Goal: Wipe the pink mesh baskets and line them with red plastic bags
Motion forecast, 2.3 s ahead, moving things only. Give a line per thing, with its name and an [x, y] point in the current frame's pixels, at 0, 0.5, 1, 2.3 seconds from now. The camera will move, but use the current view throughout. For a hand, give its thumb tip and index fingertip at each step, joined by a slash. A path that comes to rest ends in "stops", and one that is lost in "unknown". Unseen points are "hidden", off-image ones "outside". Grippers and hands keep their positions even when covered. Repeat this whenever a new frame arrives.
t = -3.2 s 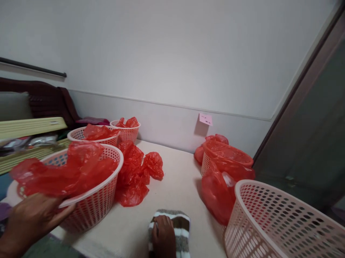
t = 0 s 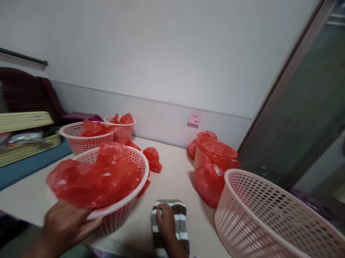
filled red plastic bag: [97, 178] [97, 178] hidden [165, 137]
brown and white striped cloth: [170, 228] [165, 235] stops
right hand: [160, 210]/[157, 209] [130, 188]/[132, 173] unknown

